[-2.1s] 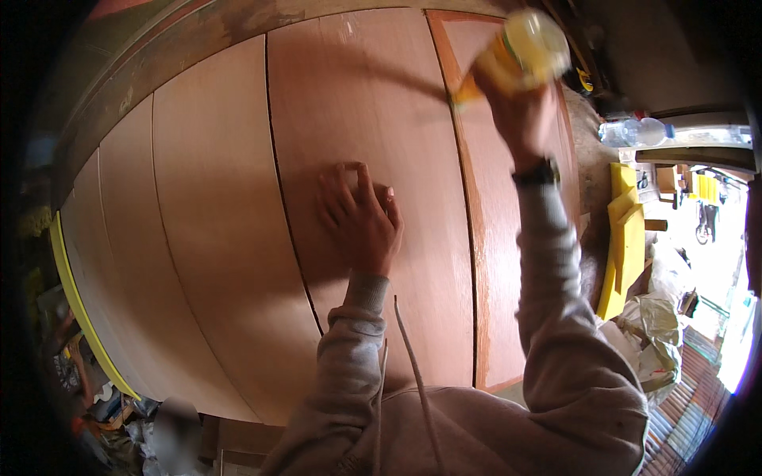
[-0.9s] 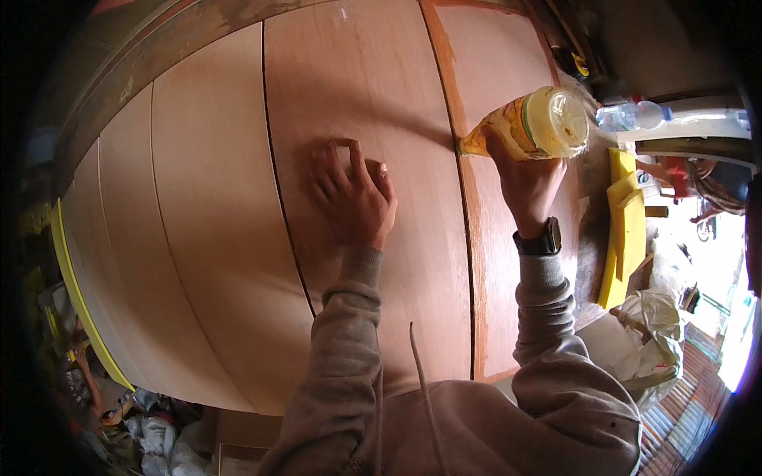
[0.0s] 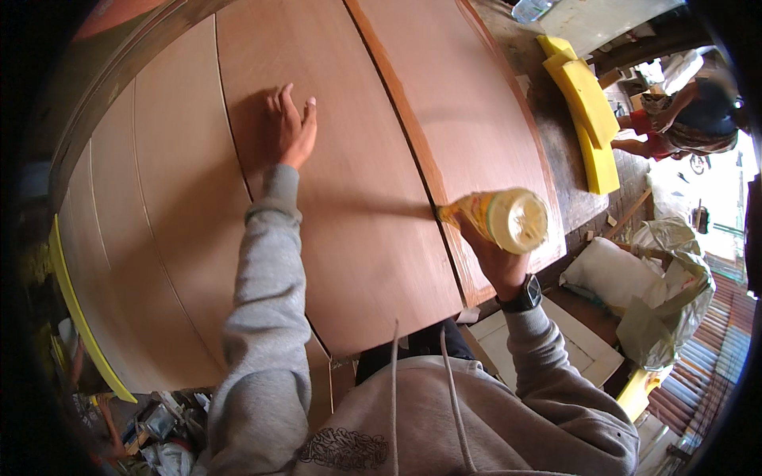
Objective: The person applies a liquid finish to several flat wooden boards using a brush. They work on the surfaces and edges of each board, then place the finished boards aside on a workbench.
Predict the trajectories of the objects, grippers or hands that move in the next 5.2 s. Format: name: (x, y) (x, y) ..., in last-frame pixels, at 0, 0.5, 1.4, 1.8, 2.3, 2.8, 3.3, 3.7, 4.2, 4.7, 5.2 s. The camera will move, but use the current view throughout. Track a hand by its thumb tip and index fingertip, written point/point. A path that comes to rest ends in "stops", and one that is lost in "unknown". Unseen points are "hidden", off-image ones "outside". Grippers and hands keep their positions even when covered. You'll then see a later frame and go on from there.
plastic bottle of amber liquid with green cap: (498, 218) (507, 348) (575, 283) (599, 192) (525, 15) outside outside outside outside outside outside
left hand: (313, 99)/(290, 83) (415, 272)/(405, 251) (405, 278)/(390, 262) (428, 255)/(397, 242) (462, 105)/(443, 86) (463, 102)/(438, 84) (463, 105)/(438, 86) (463, 106)/(438, 89) (466, 108)/(441, 89) (472, 108)/(445, 87) (454, 105)/(431, 87)
right hand: (459, 224)/(476, 205) (491, 347)/(505, 337) (586, 282)/(576, 267) (599, 188)/(594, 177) (509, 26)/(519, 17) outside outside outside outside outside outside

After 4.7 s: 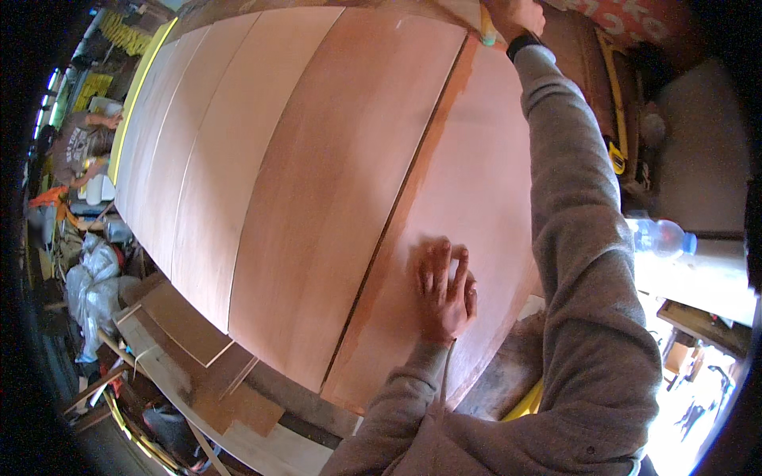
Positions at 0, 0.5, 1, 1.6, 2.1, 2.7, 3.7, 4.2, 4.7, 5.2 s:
plastic bottle of amber liquid with green cap: (491, 12) (664, 180) (507, 470) outside (476, 465) outside outside outside outside hidden
plywood board with dark coated border: (470, 214) (470, 214) (470, 214) (474, 213) (463, 212) (532, 233) (555, 218) (562, 229) (573, 232) (598, 243)
left hand: (472, 286)/(464, 251) (465, 267)/(456, 238) (345, 401)/(345, 404) (375, 381)/(385, 356) (373, 380)/(380, 369) outside outside outside outside outside
right hand: outside (662, 165)/(661, 161) outside/(523, 463) outside/(470, 473) (456, 459)/(473, 455) outside outside outside outside unknown

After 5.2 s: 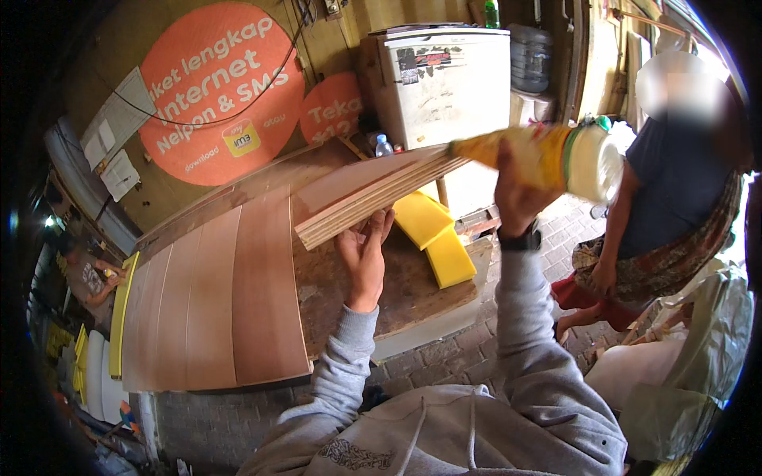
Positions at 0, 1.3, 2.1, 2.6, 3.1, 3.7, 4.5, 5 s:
plastic bottle of amber liquid with green cap: (542, 158) (288, 60) (227, 31) (230, 52) (271, 56) (322, 52) (371, 75) (429, 111)
plywood board with dark coated border: (363, 184) (281, 154) (294, 129) (289, 136) (297, 141) (319, 145) (344, 145) (367, 152)
left hand: (377, 211)/(369, 193) (320, 144)/(329, 132) (336, 109)/(344, 103) (339, 112)/(340, 101) (358, 126)/(352, 112) (370, 139)/(372, 129) (388, 153)/(384, 141) (414, 169)/(403, 149)
right hand: (506, 141)/(530, 129) (257, 76)/(279, 53) (210, 34)/(229, 9) (216, 44)/(228, 19) (253, 38)/(273, 14) (299, 46)/(320, 25) (338, 69)/(374, 44) (396, 79)/(415, 70)

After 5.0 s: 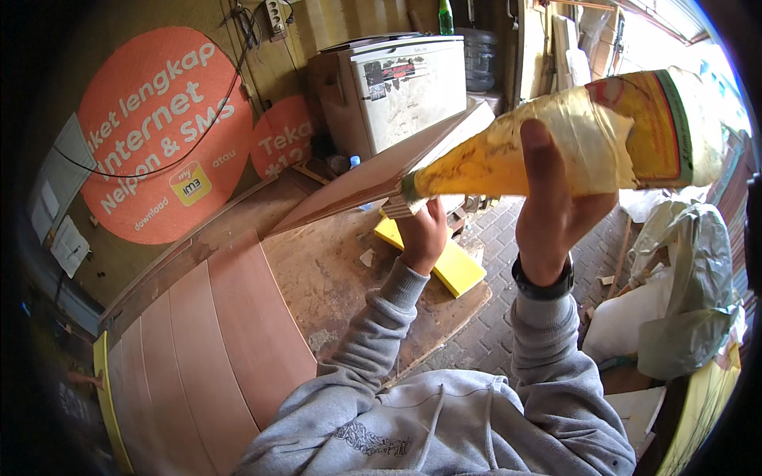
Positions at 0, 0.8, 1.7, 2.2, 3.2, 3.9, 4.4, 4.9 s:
plastic bottle of amber liquid with green cap: (566, 143) (577, 191) (582, 170) (586, 166) (585, 171) (578, 191) (574, 196) (577, 179)
plywood board with dark coated border: (381, 176) (393, 190) (409, 202) (418, 195) (426, 197) (420, 201) (413, 215) (412, 232)
left hand: (437, 187)/(421, 168) (441, 213)/(435, 202) (452, 238)/(444, 223) (456, 234)/(449, 222) (452, 232)/(444, 221) (452, 241)/(444, 228) (443, 258)/(437, 245) (444, 277)/(438, 262)
right hand: (532, 106)/(539, 98) (566, 158)/(567, 155) (572, 148)/(572, 150) (562, 168)/(564, 159) (567, 163)/(576, 159) (571, 174)/(573, 173) (564, 160)/(565, 161) (575, 164)/(577, 164)

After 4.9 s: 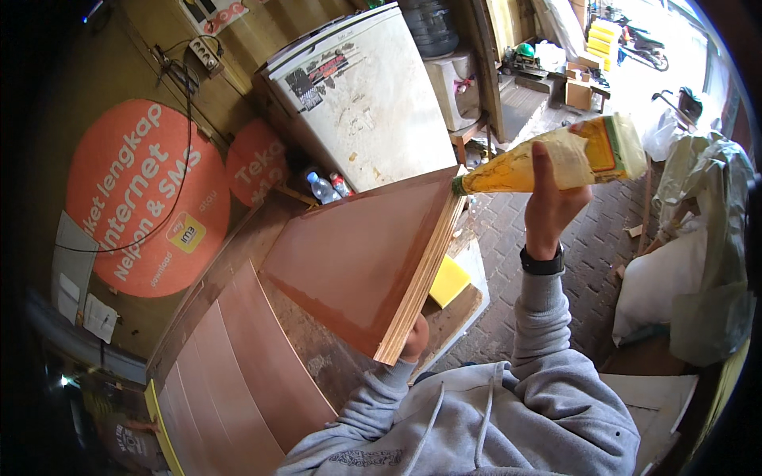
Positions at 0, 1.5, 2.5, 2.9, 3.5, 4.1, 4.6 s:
plastic bottle of amber liquid with green cap: (554, 161) (536, 260) (396, 283) (393, 296) (400, 294) stops
plywood board with dark coated border: (363, 262) (303, 333) (341, 367) (353, 353) (350, 354) (352, 353) (355, 374)
left hand: (409, 304)/(398, 290) (338, 380)/(324, 368) (391, 455)/(397, 437) (414, 442)/(416, 432) (422, 434)/(415, 430) (417, 429)/(415, 427) (414, 448)/(412, 447)
right hand: (544, 139)/(551, 136) (551, 228)/(542, 227) (412, 266)/(395, 277) (407, 278)/(392, 291) (411, 279)/(393, 291) (415, 286)/(396, 311) (434, 368)/(434, 375)

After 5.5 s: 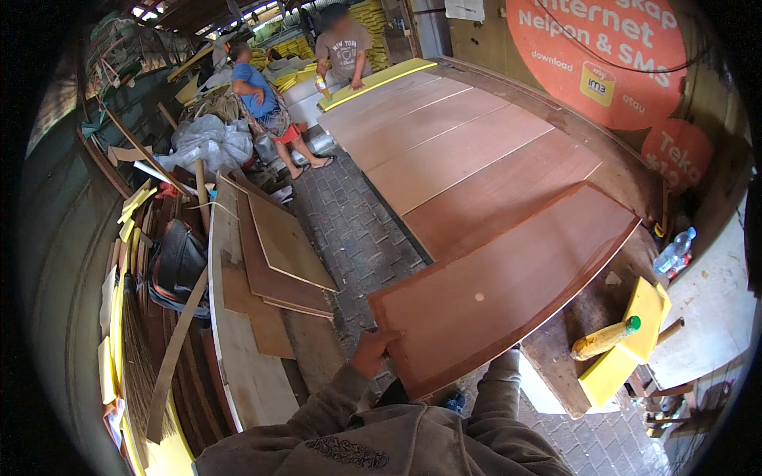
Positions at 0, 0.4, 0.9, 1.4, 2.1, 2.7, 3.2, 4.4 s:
plywood board with dark coated border: (506, 292) (487, 238) (405, 171) (367, 137) (365, 109) (364, 103) (371, 110) (356, 88)
left hand: (404, 343)/(403, 330) (386, 305)/(375, 303) (315, 219)/(310, 223) (299, 180)/(295, 189) (307, 144)/(309, 146) (324, 144)/(326, 135) (333, 153)/(335, 152) (397, 231)/(411, 226)
right hand: (531, 311)/(522, 298) (516, 279)/(506, 269) (445, 185)/(437, 182) (391, 148)/(384, 147) (374, 114)/(366, 116) (391, 120)/(390, 123) (363, 172)/(366, 178) (440, 275)/(448, 289)

